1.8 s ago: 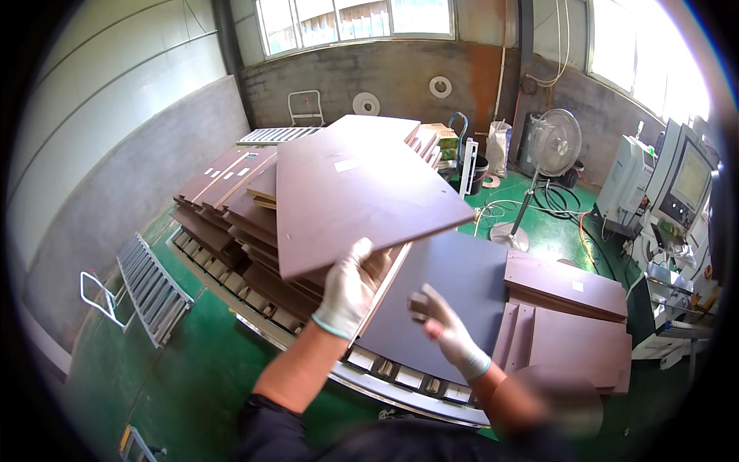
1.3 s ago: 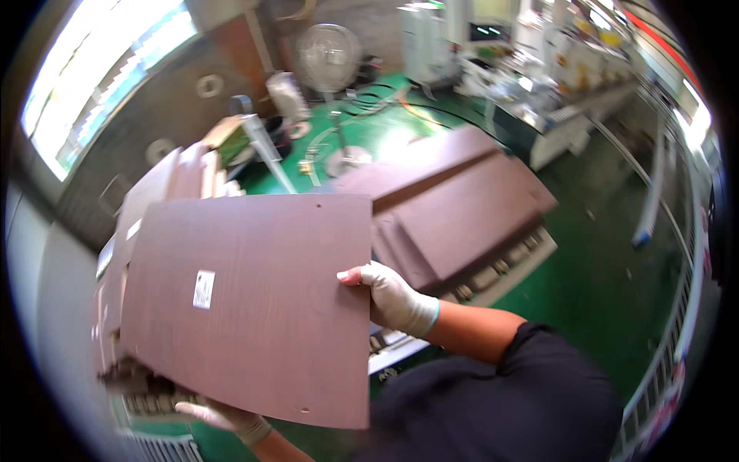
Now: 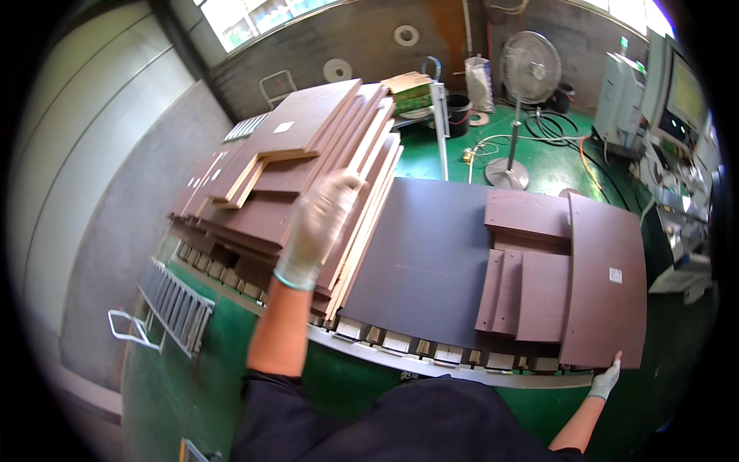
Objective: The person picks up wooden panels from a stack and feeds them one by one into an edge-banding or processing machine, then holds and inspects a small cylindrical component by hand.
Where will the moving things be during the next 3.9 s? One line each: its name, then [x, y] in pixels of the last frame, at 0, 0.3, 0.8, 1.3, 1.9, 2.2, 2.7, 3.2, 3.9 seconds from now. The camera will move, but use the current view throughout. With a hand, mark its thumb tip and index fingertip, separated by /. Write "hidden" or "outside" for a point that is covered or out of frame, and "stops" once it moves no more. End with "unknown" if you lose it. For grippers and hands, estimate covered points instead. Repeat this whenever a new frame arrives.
rectangular brown wooden panel: [607, 281] [606, 218] stops
L-shaped brown wooden panel: [289, 127] [282, 129] [273, 136] [267, 175] [521, 343] [599, 386] [639, 334] [634, 294] [667, 286]
left hand: [349, 193]/[361, 182] [211, 182]/[203, 187] [230, 193]/[232, 195] [290, 304]/[288, 271] [386, 340]/[413, 319] [504, 385]/[520, 367] [588, 365]/[581, 382] [547, 315]/[524, 302] [642, 357]/[626, 357]
right hand: [621, 350]/[612, 344] [623, 348]/[636, 352] [443, 265]/[443, 247] [348, 237]/[361, 219] [570, 425]/[563, 396] [595, 461]/[596, 441] [667, 366]/[662, 355] [652, 328]/[649, 318] [655, 327]/[649, 318]

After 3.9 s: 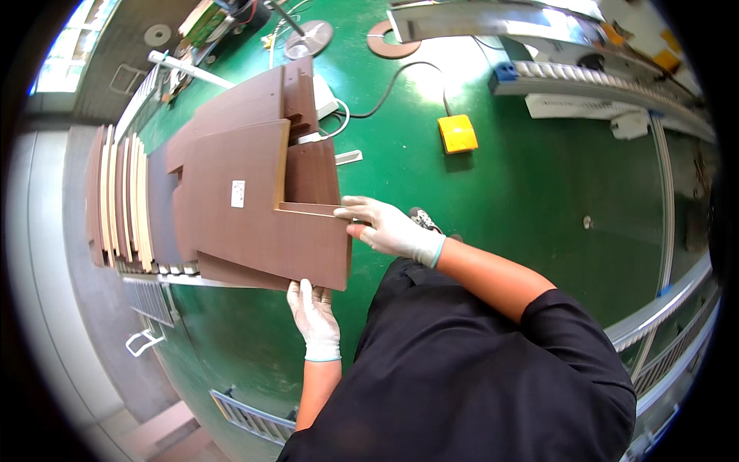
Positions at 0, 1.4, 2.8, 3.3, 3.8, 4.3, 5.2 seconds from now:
L-shaped brown wooden panel: [240, 202] [258, 246] [622, 123] [619, 78] [611, 48] [609, 49] [644, 55]
left hand: [303, 281]/[299, 270] [305, 377]/[316, 365] [535, 31]/[538, 40] [552, 64]/[541, 54] [535, 59]/[528, 74] [543, 61]/[539, 76] [592, 68]/[587, 78]
right hand: [351, 230]/[339, 213] [311, 141]/[307, 118] [618, 220]/[604, 217] [606, 205]/[594, 198] [642, 197]/[630, 187] [646, 196]/[631, 194] [668, 187]/[656, 184]

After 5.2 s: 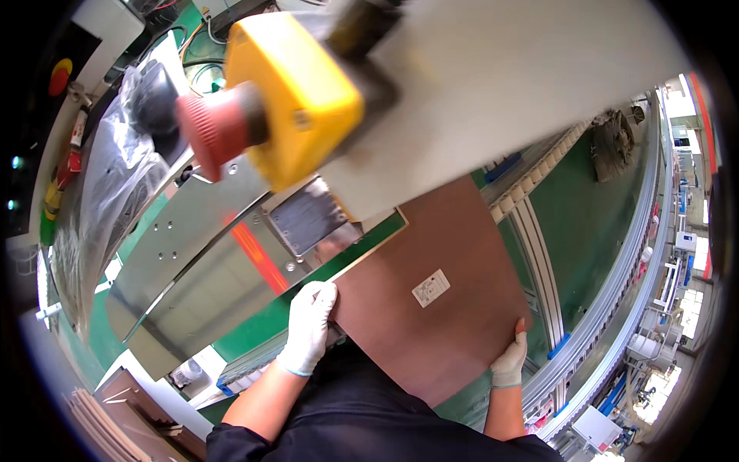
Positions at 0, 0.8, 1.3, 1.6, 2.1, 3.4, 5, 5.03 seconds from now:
L-shaped brown wooden panel: [433, 289] [578, 244] [619, 220] stops
L-shaped brown wooden panel: [144, 427] [144, 427] [144, 427] [144, 427] [144, 427] [215, 443] [347, 352] [345, 354]
left hand: [333, 288]/[334, 292] [396, 217]/[397, 225] [339, 289]/[328, 274] [304, 330]/[283, 312] [254, 424]/[256, 417] outside [236, 275]/[214, 235] [242, 278]/[220, 238]
right hand: [524, 319]/[508, 306] [549, 265]/[556, 253] [439, 289]/[436, 268] [341, 331]/[332, 310] [335, 368]/[329, 362] [224, 460]/[223, 456] [417, 382]/[408, 370] [414, 385]/[404, 373]

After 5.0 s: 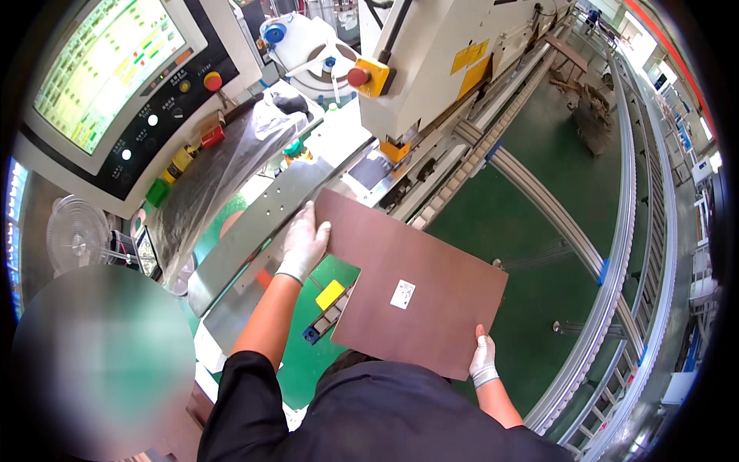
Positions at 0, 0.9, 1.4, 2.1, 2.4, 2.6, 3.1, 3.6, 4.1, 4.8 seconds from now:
rectangular brown wooden panel: [180, 429] [180, 429] [180, 429] [180, 429] [180, 429] [180, 429] [180, 429] [180, 429] [180, 429] [219, 448]
L-shaped brown wooden panel: [413, 291] [386, 257] [399, 254] [440, 207] [461, 182] [474, 168] [503, 130] [551, 119] stops
left hand: [328, 222]/[310, 201] [350, 214]/[343, 188] [341, 212]/[328, 188] [329, 210]/[316, 188] [328, 210]/[314, 188] [325, 211]/[314, 188] [321, 213]/[311, 189] [352, 243]/[335, 225] [300, 439]/[301, 432] outside
right hand: [483, 325]/[472, 324] [484, 316]/[487, 307] [488, 314]/[493, 308] [523, 262]/[522, 261] [535, 237]/[530, 238] [543, 220]/[538, 220] [545, 198]/[557, 193] [464, 242]/[461, 236] [343, 312]/[336, 304] [346, 288]/[339, 270]

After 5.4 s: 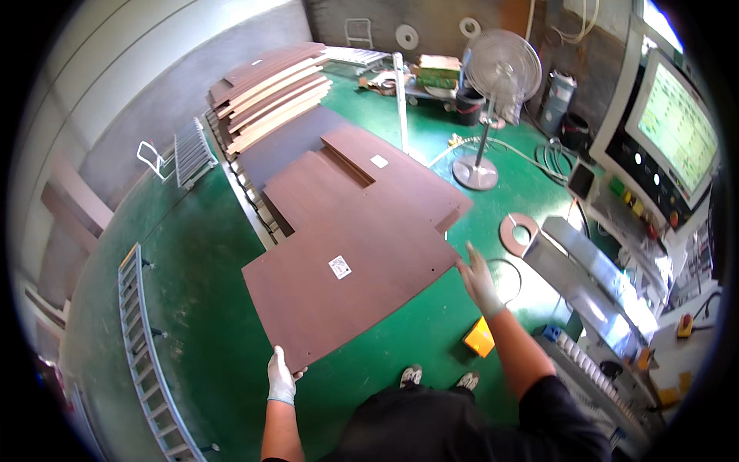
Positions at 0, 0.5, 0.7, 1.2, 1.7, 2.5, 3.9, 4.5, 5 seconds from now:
rectangular brown wooden panel: [344, 271] [352, 289] [370, 281] [493, 307] [594, 373] [594, 422] [669, 359] [633, 396] [639, 419]
left hand: [275, 345]/[291, 348] [255, 356]/[272, 363] [258, 346]/[273, 351] [348, 346]/[350, 348] [416, 387]/[413, 391] [456, 360]/[463, 365] [585, 306]/[596, 288] [609, 326]/[618, 306] [608, 328]/[618, 307]
right hand: [459, 265]/[465, 249] [433, 274]/[434, 260] [449, 275]/[452, 260] [552, 324]/[550, 322] [483, 372]/[475, 371] [542, 435]/[539, 426] [518, 444]/[516, 430] outside outside

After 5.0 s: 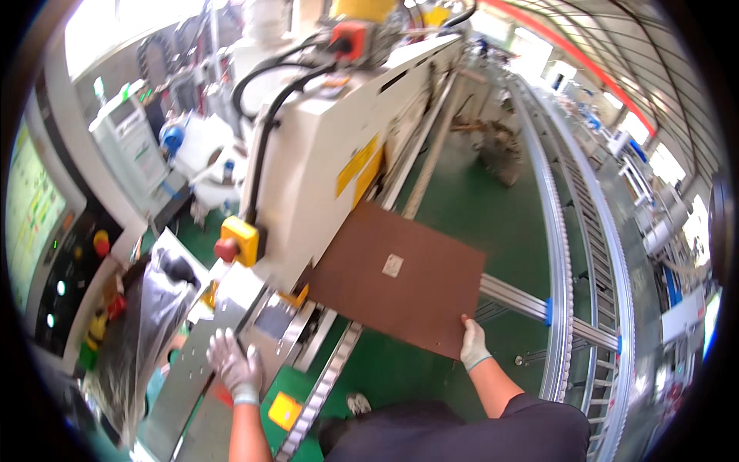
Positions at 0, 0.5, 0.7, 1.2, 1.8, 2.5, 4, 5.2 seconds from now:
rectangular brown wooden panel: [395, 273] [506, 254] stops
left hand: [251, 351]/[224, 333] [231, 350]/[211, 335] [237, 379]/[216, 365] outside/[200, 455] outside/[207, 454] unknown
right hand: [462, 314]/[458, 312] [330, 369]/[329, 350] [285, 431]/[272, 409] [282, 433]/[277, 414] [282, 443]/[274, 414] [278, 443]/[274, 415] stops

